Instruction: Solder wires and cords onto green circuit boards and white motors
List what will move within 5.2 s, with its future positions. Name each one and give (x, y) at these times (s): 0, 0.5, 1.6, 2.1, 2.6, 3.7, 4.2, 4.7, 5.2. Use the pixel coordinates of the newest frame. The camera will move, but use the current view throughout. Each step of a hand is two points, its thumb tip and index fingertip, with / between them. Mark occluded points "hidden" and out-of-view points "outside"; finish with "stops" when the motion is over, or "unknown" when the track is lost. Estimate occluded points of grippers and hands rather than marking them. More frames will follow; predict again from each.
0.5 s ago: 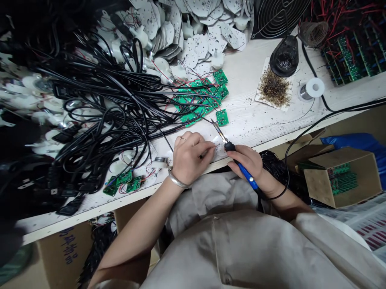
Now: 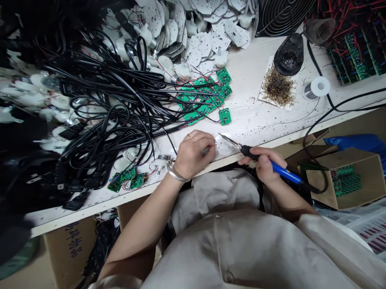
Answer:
blue soldering iron: (265, 161) (266, 162) (237, 161) (241, 158) (258, 169) (252, 161) (234, 157) stops
left hand: (215, 146)/(216, 148) (213, 147)/(215, 149) (212, 146)/(212, 144) (212, 144)/(214, 145) (212, 144)/(213, 145) (212, 143)/(214, 145) (210, 152)/(210, 153) (59, 96)/(45, 103) outside
right hand: (258, 157)/(249, 151) (257, 155)/(246, 154) (228, 161)/(224, 152) (235, 161)/(231, 152) (248, 164)/(241, 161) (242, 163)/(243, 150) (227, 154)/(224, 146) (226, 155)/(223, 149) (227, 154)/(223, 151)

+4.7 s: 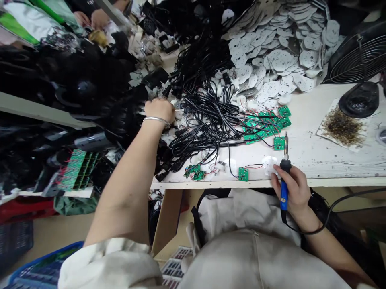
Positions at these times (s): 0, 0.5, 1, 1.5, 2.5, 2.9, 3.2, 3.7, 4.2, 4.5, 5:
blue soldering iron: (285, 181) (283, 182) (280, 179) (281, 181) (322, 196) (321, 195) (324, 196) (331, 194) (329, 188) (300, 182) (298, 184)
small white motor: hidden (168, 107) (235, 137) (243, 153) (246, 147) stops
left hand: (181, 111)/(175, 114) (162, 92)/(164, 93) (234, 121)/(233, 123) (265, 168)/(266, 170) (262, 168)/(262, 170) (261, 168)/(262, 170) (261, 167)/(262, 170) (263, 163)/(259, 160) (272, 133)/(267, 134) (278, 155)/(276, 155) (272, 167)/(272, 169)
right hand: (275, 175)/(278, 168) (275, 175)/(275, 170) (275, 175)/(271, 169) (275, 174)/(272, 168) (316, 187)/(302, 185) (310, 185)/(298, 183) (315, 185)/(301, 182) (328, 188)/(314, 181) (321, 184)/(320, 174) (288, 177)/(291, 168) (286, 178)/(288, 170)

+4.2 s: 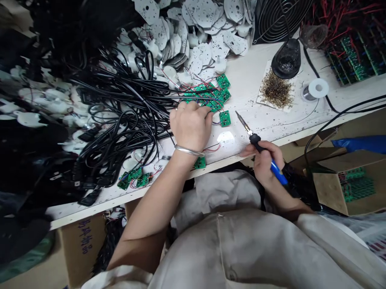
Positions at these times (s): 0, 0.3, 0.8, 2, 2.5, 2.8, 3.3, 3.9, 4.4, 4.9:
blue soldering iron: (267, 156) (245, 157) (243, 159) (273, 161) (277, 158) (279, 157) (276, 122) (240, 57) (253, 102) (243, 147)
green circuit board with cord: (225, 119) (225, 119) (225, 119) (225, 119) (225, 119) (225, 119) (225, 119) (225, 119) (224, 129) (195, 152)
white LED disc: (226, 142) (226, 142) (226, 142) (226, 142) (226, 142) (220, 145) (188, 160) (175, 154) (175, 154) hidden
white LED disc: hidden hidden hidden hidden hidden hidden hidden (233, 55) (242, 98) (228, 137)
small white motor: (198, 133) (198, 133) (198, 133) (198, 133) (198, 133) (198, 142) (165, 153) (171, 150) stops
left hand: (213, 112)/(210, 114) (220, 136)/(221, 136) (220, 149)/(222, 150) (219, 147)/(221, 149) (219, 147)/(221, 149) (207, 158)/(209, 152) (174, 170)/(175, 166) (219, 154)/(218, 141) (236, 139)/(224, 132) (215, 158)/(219, 157)
right hand: (261, 154)/(259, 145) (235, 155)/(234, 146) (234, 157)/(232, 149) (264, 150)/(254, 152) (272, 150)/(261, 149) (277, 149)/(267, 145) (262, 119)/(261, 111) (235, 63)/(229, 47) (248, 110)/(240, 97) (234, 149)/(228, 140)

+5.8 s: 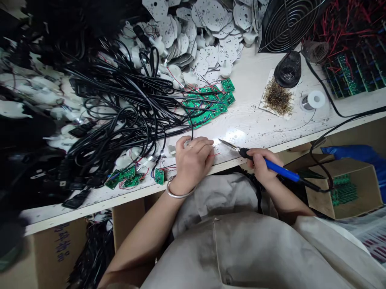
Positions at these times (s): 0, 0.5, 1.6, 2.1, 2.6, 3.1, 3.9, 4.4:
blue soldering iron: (264, 162) (262, 162) (262, 161) (264, 162) (238, 161) (238, 160) (268, 163) (262, 163)
right hand: (256, 156)/(247, 153) (252, 153)/(243, 155) (250, 153)/(241, 155) (254, 153)/(245, 155) (230, 163)/(226, 149) (230, 163)/(225, 150) (259, 155)/(248, 156) (253, 155)/(243, 157)

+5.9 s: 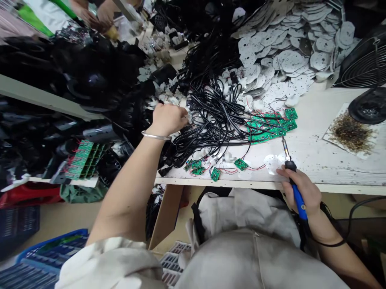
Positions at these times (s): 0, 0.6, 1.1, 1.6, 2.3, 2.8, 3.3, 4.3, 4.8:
blue soldering iron: (296, 186) (290, 183) (292, 183) (294, 183) (297, 182) (335, 194) (329, 194) (334, 194) (295, 183)
small white motor: hidden hidden (222, 115) (234, 134) (244, 152) (243, 153) (244, 152) (244, 152) (250, 154)
left hand: (190, 115)/(180, 114) (195, 117)/(182, 121) (213, 97)/(219, 95) (264, 163)/(263, 164) (267, 169)/(264, 171) (265, 168)/(263, 171) (264, 168)/(262, 171) (265, 168)/(262, 172) (260, 178)/(265, 168)
right hand: (283, 181)/(286, 169) (280, 181)/(282, 170) (281, 179)/(283, 168) (282, 179)/(285, 167) (285, 178)/(286, 166) (324, 183)/(311, 181) (316, 183)/(303, 180) (327, 185)/(311, 179) (284, 183)/(285, 170)

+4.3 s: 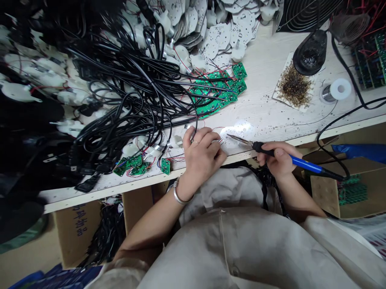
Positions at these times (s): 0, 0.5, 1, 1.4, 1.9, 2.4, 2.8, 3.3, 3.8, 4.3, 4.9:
blue soldering iron: (282, 157) (250, 156) (250, 156) (250, 155) (250, 155) (249, 155) (250, 155) (250, 156) (250, 156) (252, 155) (276, 156)
small white motor: (176, 141) (176, 141) (180, 137) (184, 134) (188, 131) (188, 133) (179, 136) stops
small white motor: (192, 134) (199, 135) (206, 137) (213, 138) stops
left hand: (221, 146)/(219, 151) (217, 159)/(220, 146) (202, 144)/(206, 140) (209, 120)/(199, 98) (194, 133)/(194, 129) (188, 128)/(189, 130) (197, 149)/(201, 146) (215, 157)/(230, 149) (214, 136)/(217, 135) (220, 141)/(222, 144) (220, 142)/(223, 146)
right hand: (276, 150)/(263, 147) (240, 158)/(238, 144) (241, 157)/(238, 144) (241, 157)/(239, 143) (241, 156)/(239, 143) (240, 155)/(238, 143) (241, 156)/(239, 144) (241, 155)/(239, 143) (240, 154)/(239, 143) (244, 157)/(241, 144) (265, 150)/(253, 152)

